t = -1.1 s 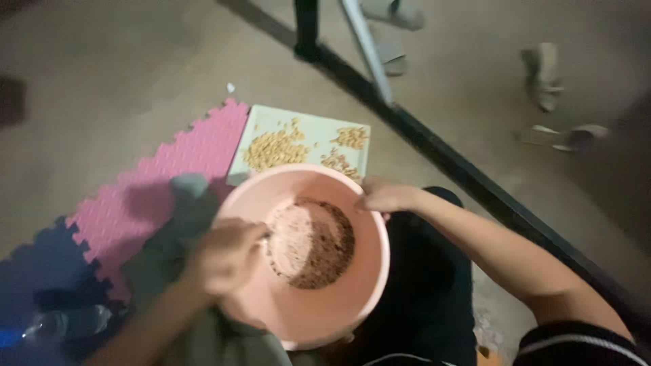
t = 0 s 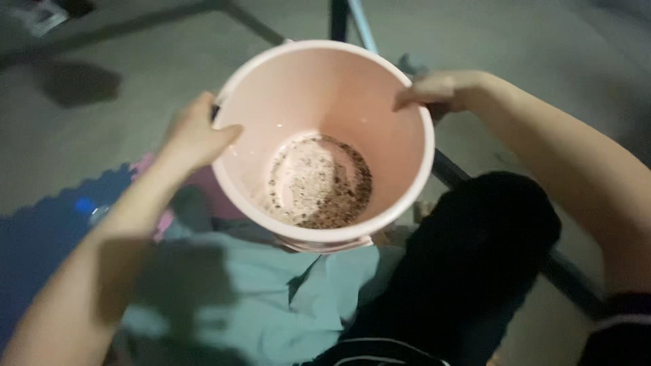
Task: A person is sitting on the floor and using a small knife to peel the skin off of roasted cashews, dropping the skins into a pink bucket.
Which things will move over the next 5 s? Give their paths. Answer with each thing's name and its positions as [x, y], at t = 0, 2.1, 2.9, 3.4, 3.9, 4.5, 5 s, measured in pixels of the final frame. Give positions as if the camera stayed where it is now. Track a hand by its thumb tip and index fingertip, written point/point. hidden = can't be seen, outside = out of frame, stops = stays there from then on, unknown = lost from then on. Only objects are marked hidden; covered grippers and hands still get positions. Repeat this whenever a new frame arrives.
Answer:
pink plastic bucket: [322, 144] [365, 126] [378, 169] [379, 175] [393, 177] [408, 146] [399, 161]
small knife: [215, 112] hidden [302, 81] [293, 101] [303, 92] [317, 71] [279, 81]
cashew nut: hidden hidden hidden hidden outside [426, 94] [354, 167]
right hand: [394, 108]/[398, 115] [447, 134]/[457, 137] [453, 34]/[448, 19] [411, 8]/[409, 5] outside [423, 105]/[421, 95] [357, 174]/[357, 153]

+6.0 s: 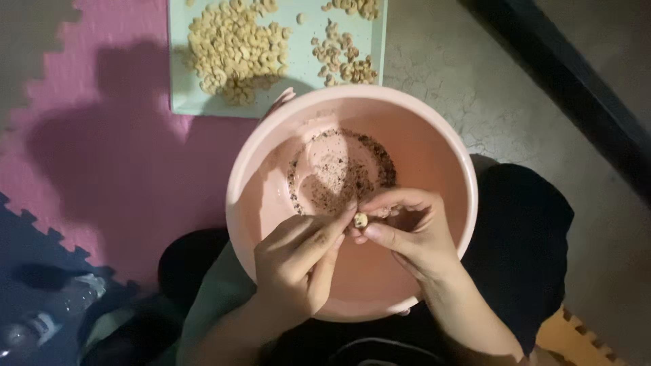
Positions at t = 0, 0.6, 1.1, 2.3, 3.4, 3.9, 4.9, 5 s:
small knife: [344, 228] [340, 234] [337, 236] [331, 234] [331, 243] [339, 238] [322, 245] [322, 245]
left hand: [337, 233]/[352, 207] [327, 241]/[348, 219] [321, 245]/[347, 221] [319, 244]/[342, 220] [321, 239]/[342, 222] [325, 247]/[345, 221] [320, 238]/[348, 218] [322, 237]/[348, 220]

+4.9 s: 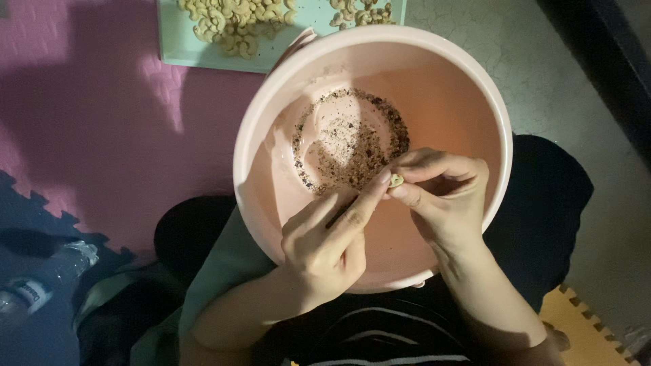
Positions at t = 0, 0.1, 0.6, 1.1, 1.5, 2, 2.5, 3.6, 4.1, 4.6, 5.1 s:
small knife: [351, 206] [351, 207] [372, 204] [355, 210] [374, 205] [353, 207] [372, 206] [353, 208] [347, 211] [360, 208] [367, 201]
cashew nut: [396, 180] [397, 181] [395, 183] [397, 186] [395, 186] [393, 186] [395, 186] [393, 194] [394, 196] [395, 183] [388, 180]
left hand: [348, 199]/[383, 176] [349, 198]/[383, 179] [356, 206]/[382, 183] [352, 209]/[386, 184] [358, 209]/[381, 187] [344, 198]/[382, 184] [355, 209]/[380, 187] [378, 211]/[388, 188] [348, 207]/[385, 190] [347, 202]/[379, 187] [353, 209]/[373, 179]
right hand: [390, 196]/[400, 179] [391, 196]/[401, 180] [392, 195]/[397, 180] [391, 199]/[401, 186] [391, 197]/[396, 179] [388, 200]/[398, 185] [398, 198]/[394, 178] [399, 200]/[389, 183] [402, 202]/[388, 194] [404, 194]/[397, 171] [397, 191]/[393, 170]

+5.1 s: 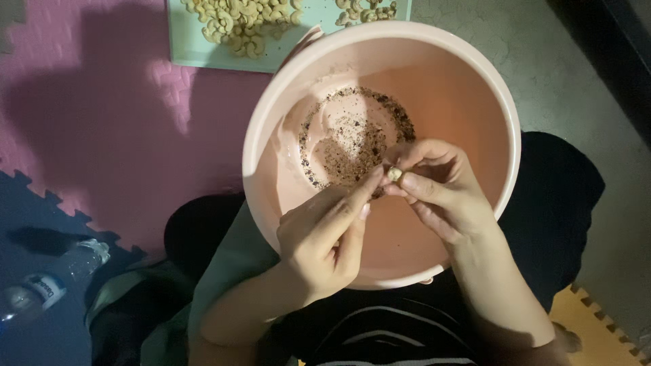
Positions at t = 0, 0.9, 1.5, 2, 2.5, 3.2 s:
small knife: [373, 194] [361, 200] [354, 205] [378, 202] [370, 205] hidden
cashew nut: [394, 175] [399, 179] [400, 179] [399, 179] [400, 158] [395, 127]
left hand: [359, 202]/[379, 173] [359, 196]/[386, 177] [362, 195]/[390, 178] [363, 201]/[387, 177] [362, 195]/[394, 176] [355, 175]/[359, 151]
right hand: [403, 185]/[399, 164] [399, 187]/[397, 171] [397, 194]/[400, 174] [401, 193]/[399, 174] [395, 169]/[402, 154] [384, 135]/[394, 119]

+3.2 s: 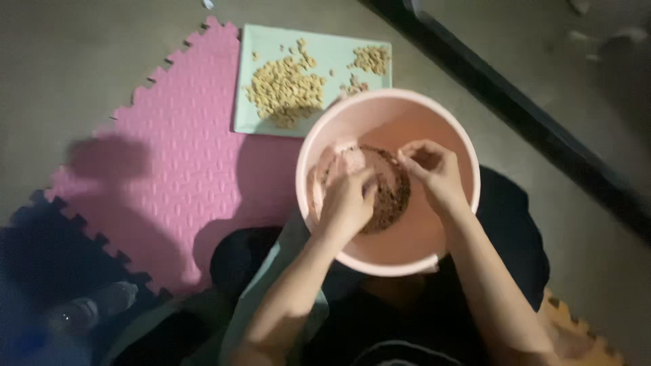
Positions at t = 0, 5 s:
left hand: [377, 185]/[378, 173] [386, 253]/[373, 254]
right hand: [395, 157]/[399, 149] [363, 103]/[363, 102]

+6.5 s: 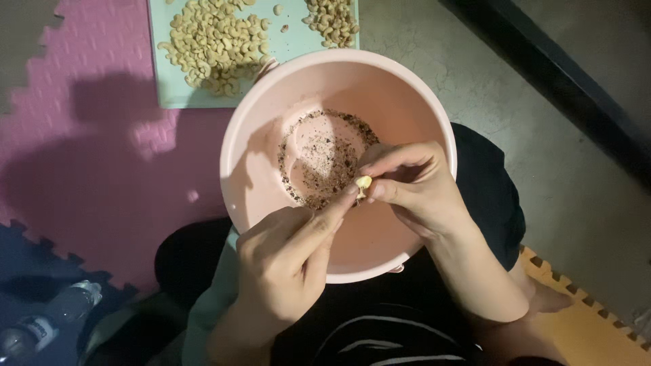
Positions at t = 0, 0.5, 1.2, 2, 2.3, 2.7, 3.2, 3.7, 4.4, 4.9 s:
small knife: [344, 208] [342, 194] [334, 175] [319, 169] [329, 180] [335, 180] [336, 177] [337, 161] stops
cashew nut: [362, 186] [362, 169] [351, 146] [346, 152] [351, 153] [353, 156] [354, 154] [356, 142] [355, 143] [354, 149]
left hand: [319, 211]/[350, 191] [329, 196]/[346, 171] [319, 179]/[337, 150] [312, 177]/[322, 149] [323, 186]/[334, 156] [325, 185]/[342, 156] [322, 184]/[340, 158] [321, 166]/[340, 142] stops
right hand: [371, 196]/[366, 174] [364, 185]/[368, 162] [350, 157]/[356, 139] [354, 157]/[346, 137] [356, 163]/[352, 139] [355, 163]/[353, 143] [354, 160]/[354, 142] [358, 149]/[355, 134] stops

